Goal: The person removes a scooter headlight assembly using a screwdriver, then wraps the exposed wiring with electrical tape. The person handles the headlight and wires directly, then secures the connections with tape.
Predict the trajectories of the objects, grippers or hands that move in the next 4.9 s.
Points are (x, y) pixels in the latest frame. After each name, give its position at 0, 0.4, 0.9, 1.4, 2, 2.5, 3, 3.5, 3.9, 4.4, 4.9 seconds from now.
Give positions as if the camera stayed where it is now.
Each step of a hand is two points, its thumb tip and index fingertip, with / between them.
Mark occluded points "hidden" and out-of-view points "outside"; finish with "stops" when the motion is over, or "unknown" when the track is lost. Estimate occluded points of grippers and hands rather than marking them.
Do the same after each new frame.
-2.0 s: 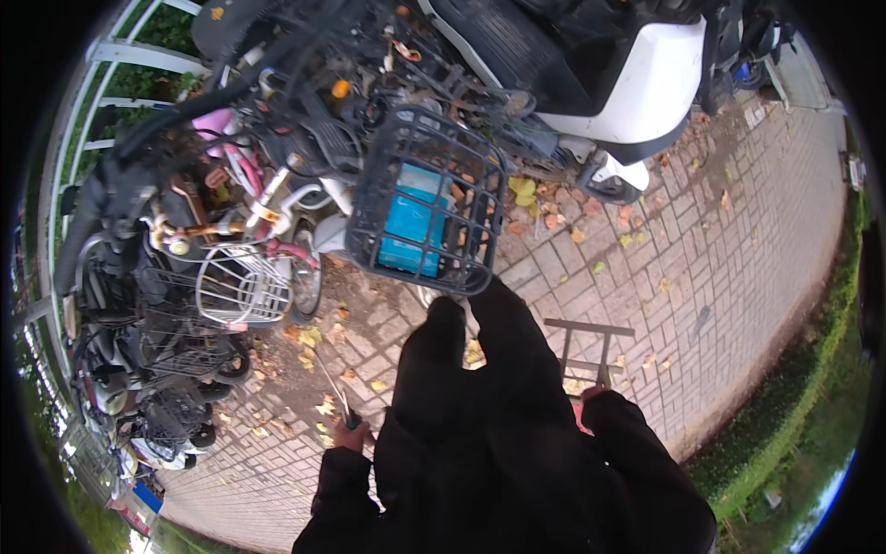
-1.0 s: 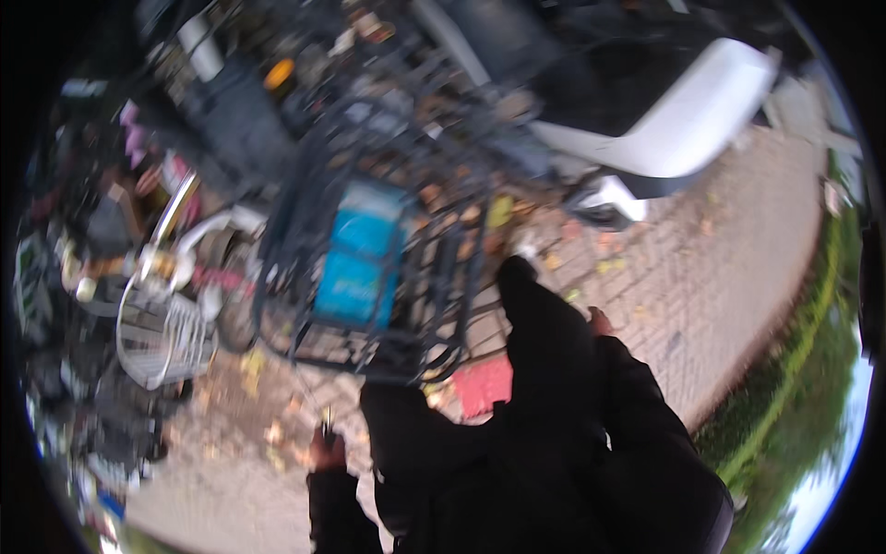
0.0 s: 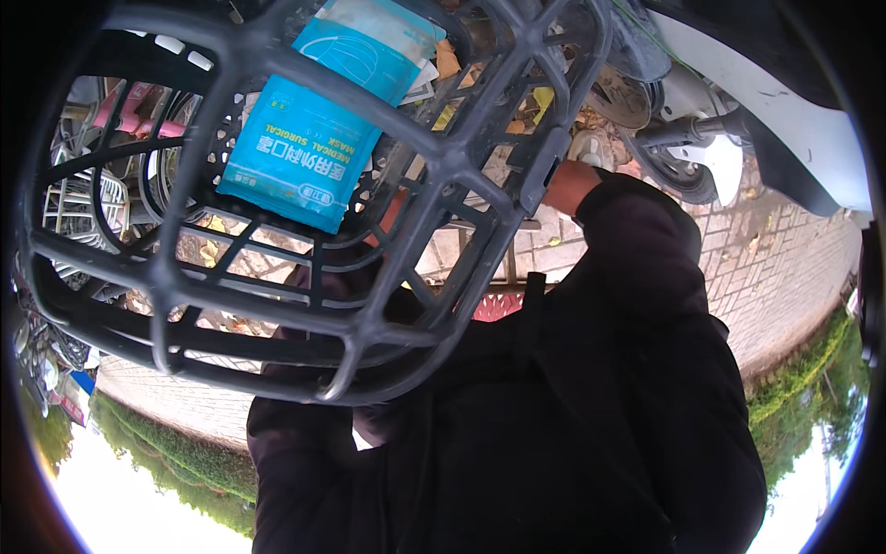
green-handled screwdriver: (387, 222) (451, 174) (408, 237) (287, 361) (418, 359) (423, 358) (434, 345) (456, 295) (578, 223) (585, 102) (587, 60)
long red-handled screwdriver: hidden (488, 132) (430, 206) (236, 370) (366, 367) (404, 372) (413, 365) (456, 289) (600, 127) (619, 21) (615, 0)
black scooter basket with blue mask packet: (305, 173) (305, 173) (298, 37) (200, 123) (220, 134) (222, 149) (206, 171) (210, 240) (321, 165) stops
left hand: (385, 211)/(385, 191) (390, 171)/(391, 156) (394, 249)/(390, 223) (300, 331)/(248, 314) (450, 312)/(439, 306) (427, 290)/(415, 288) (439, 274)/(425, 281) (476, 255)/(471, 251) (605, 216)/(623, 197) (600, 119)/(598, 88) (605, 82)/(606, 57)
right hand: (541, 191)/(542, 187) (542, 132)/(546, 127) (587, 80)/outside (399, 270)/(387, 196) (474, 202)/(443, 182) outside outside unknown

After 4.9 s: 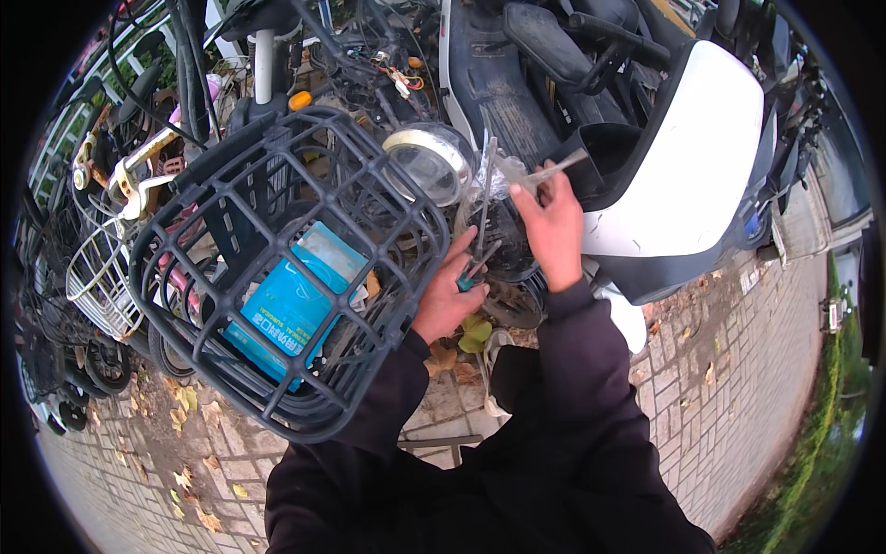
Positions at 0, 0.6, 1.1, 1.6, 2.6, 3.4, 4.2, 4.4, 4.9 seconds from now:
green-handled screwdriver: (471, 276) (469, 278) (408, 384) (368, 443) (317, 483) (469, 449) (211, 523) (183, 481) (202, 553)
long red-handled screwdriver: (483, 222) (484, 221) (451, 346) (384, 420) (286, 463) (516, 396) (143, 516) (122, 441) (158, 550)
taped scooter headlight assembly: (471, 194) (449, 192) (391, 208) (385, 222) (390, 233) stops
black scooter basket with blue mask packet: (291, 271) (291, 271) (291, 271) (228, 304) (195, 317) (193, 293) (212, 296) (202, 290) (191, 285)
left hand: (485, 288)/(484, 269) (479, 291)/(474, 253) (420, 392)/(424, 364) (362, 430)/(356, 400) (322, 455)/(314, 433) (468, 430)/(465, 402) (225, 491)/(203, 477) (198, 462)/(137, 412) (205, 501)/(178, 488)
right hand: (516, 188)/(542, 165) (485, 194)/(488, 166) (422, 261)/(413, 227) (384, 284)/(371, 264) (335, 389)/(297, 346) (354, 346)/(325, 339) (351, 351)/(325, 347) (336, 371)/(312, 363) (340, 354)/(315, 351)

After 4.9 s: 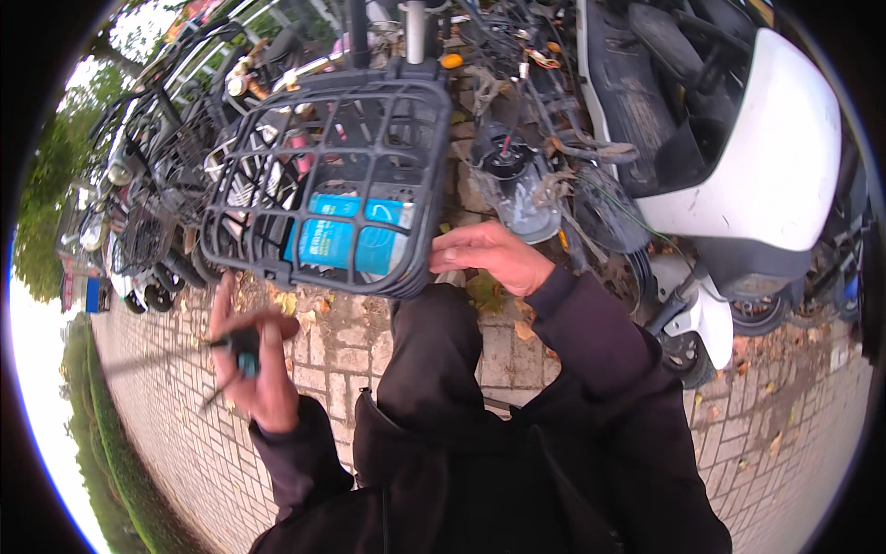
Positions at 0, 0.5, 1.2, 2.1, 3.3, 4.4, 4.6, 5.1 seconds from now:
green-handled screwdriver: (241, 368) (521, 214) (494, 222) (515, 259) (498, 349) (611, 218) (599, 202) (585, 189)
long red-handled screwdriver: (201, 348) (520, 137) (547, 258) (505, 255) (541, 334) (550, 328) stops
taped scooter headlight assembly: (518, 180) (518, 180) (518, 180) (518, 180) (518, 180) (525, 172) (540, 165) (542, 150)
black scooter basket with blue mask packet: (330, 187) (344, 199) stops
left hand: (275, 324)/(256, 306) (550, 240)/(550, 232) (519, 224)/(516, 233) (507, 232)/(524, 247) (510, 329)/(507, 333) (502, 215)/(497, 210) (509, 210)/(502, 198) (512, 186)/(513, 177)
right hand: (449, 256)/(428, 252) (540, 214)/(522, 226) (572, 310)/(566, 305) (517, 285)/(532, 274) (537, 344)/(545, 351) (618, 242)/(619, 229) (598, 227)/(601, 216) (575, 212)/(584, 208)

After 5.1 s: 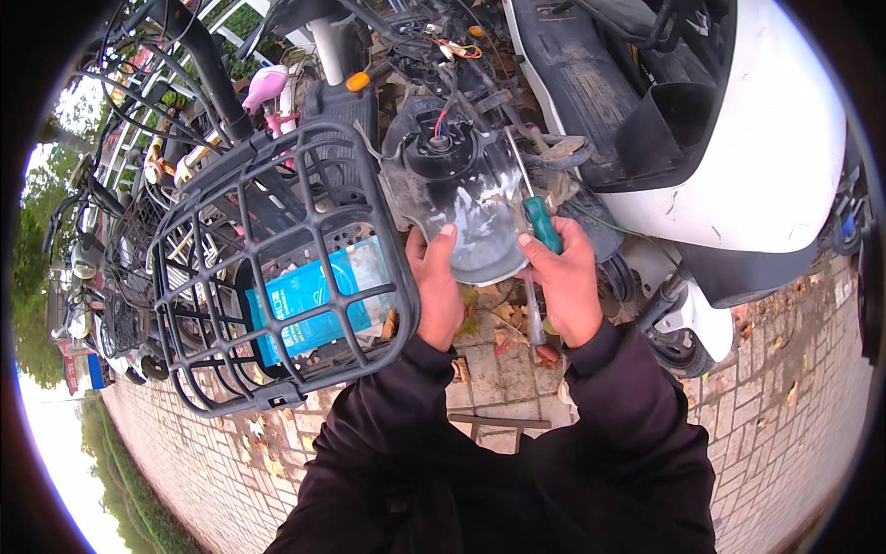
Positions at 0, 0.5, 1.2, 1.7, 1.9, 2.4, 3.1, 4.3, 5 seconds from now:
green-handled screwdriver: (533, 205) (543, 198) (562, 182) (561, 209) (567, 211) (543, 201) (610, 183) (525, 147) (531, 171)
taped scooter headlight assembly: (457, 191) (445, 173) (467, 124) (471, 142) (465, 179) (458, 178) (429, 178) (432, 176) (450, 171)
black scooter basket with blue mask packet: (284, 270) (284, 270) (250, 286) stops
left hand: (442, 228)/(445, 209) (444, 247)/(411, 216) (401, 294)/(352, 246) (422, 212)/(398, 189) (395, 153)/(447, 136) (389, 154)/(431, 139) (361, 157)/(384, 136) (377, 166)/(385, 144) (387, 149)/(415, 138)
right hand: (525, 238)/(537, 228) (528, 239)/(522, 215) (542, 220)/(538, 192) (543, 240)/(535, 211) (533, 255)/(544, 224) (526, 247)/(537, 228) (577, 194)/(591, 156) (545, 174)/(558, 163) (552, 196)/(552, 176)

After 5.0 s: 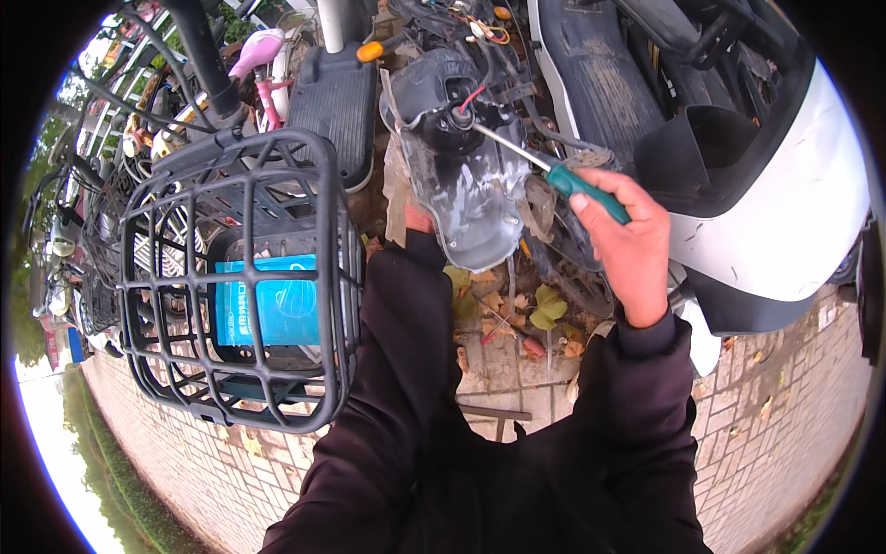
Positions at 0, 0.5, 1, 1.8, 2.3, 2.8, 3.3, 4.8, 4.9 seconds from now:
green-handled screwdriver: (556, 176) (552, 159) (545, 171) (531, 159) (523, 156) (527, 153) (529, 128) hidden hidden
taped scooter headlight assembly: (460, 159) (471, 151) (474, 153) (457, 144) (456, 142) (461, 138) (458, 136) (466, 150) (467, 150)
left hand: (392, 128)/(421, 117) (395, 121)/(433, 120) (463, 167)/(457, 138) (415, 147)/(426, 130) (414, 146)/(426, 124) (417, 145)/(426, 118) (420, 140)/(428, 117) (423, 117)/(433, 125) (422, 120)/(431, 125)
right hand: (576, 206)/(578, 184) (568, 184)/(569, 163) (559, 192)/(562, 170) (546, 178)/(547, 161) (542, 174)/(543, 158) (546, 171)/(546, 156) (541, 138)/(535, 127) (521, 62)/(538, 76) (496, 72)/(525, 68)

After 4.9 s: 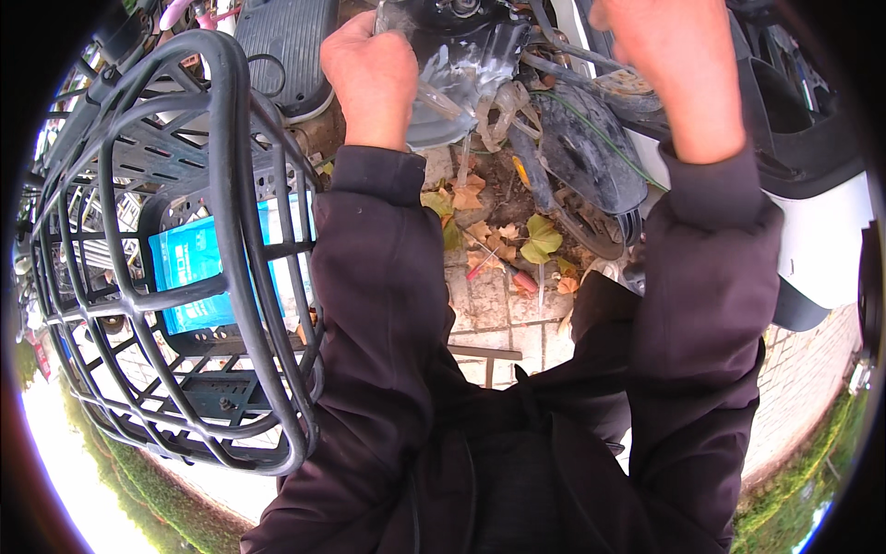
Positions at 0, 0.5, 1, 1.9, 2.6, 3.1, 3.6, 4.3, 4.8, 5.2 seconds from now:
taped scooter headlight assembly: (457, 55) (458, 54) (460, 53) (463, 54) (461, 54) (462, 53) (462, 53) (462, 54) (453, 32) (450, 30)
left hand: (396, 20)/(408, 25) (396, 38)/(402, 12) (395, 39)/(409, 26) (395, 44)/(408, 27) (395, 44)/(407, 34) (395, 43)/(410, 28) (396, 41)/(410, 34) (397, 40)/(408, 25) (402, 50)/(412, 33) (405, 50)/(416, 30)

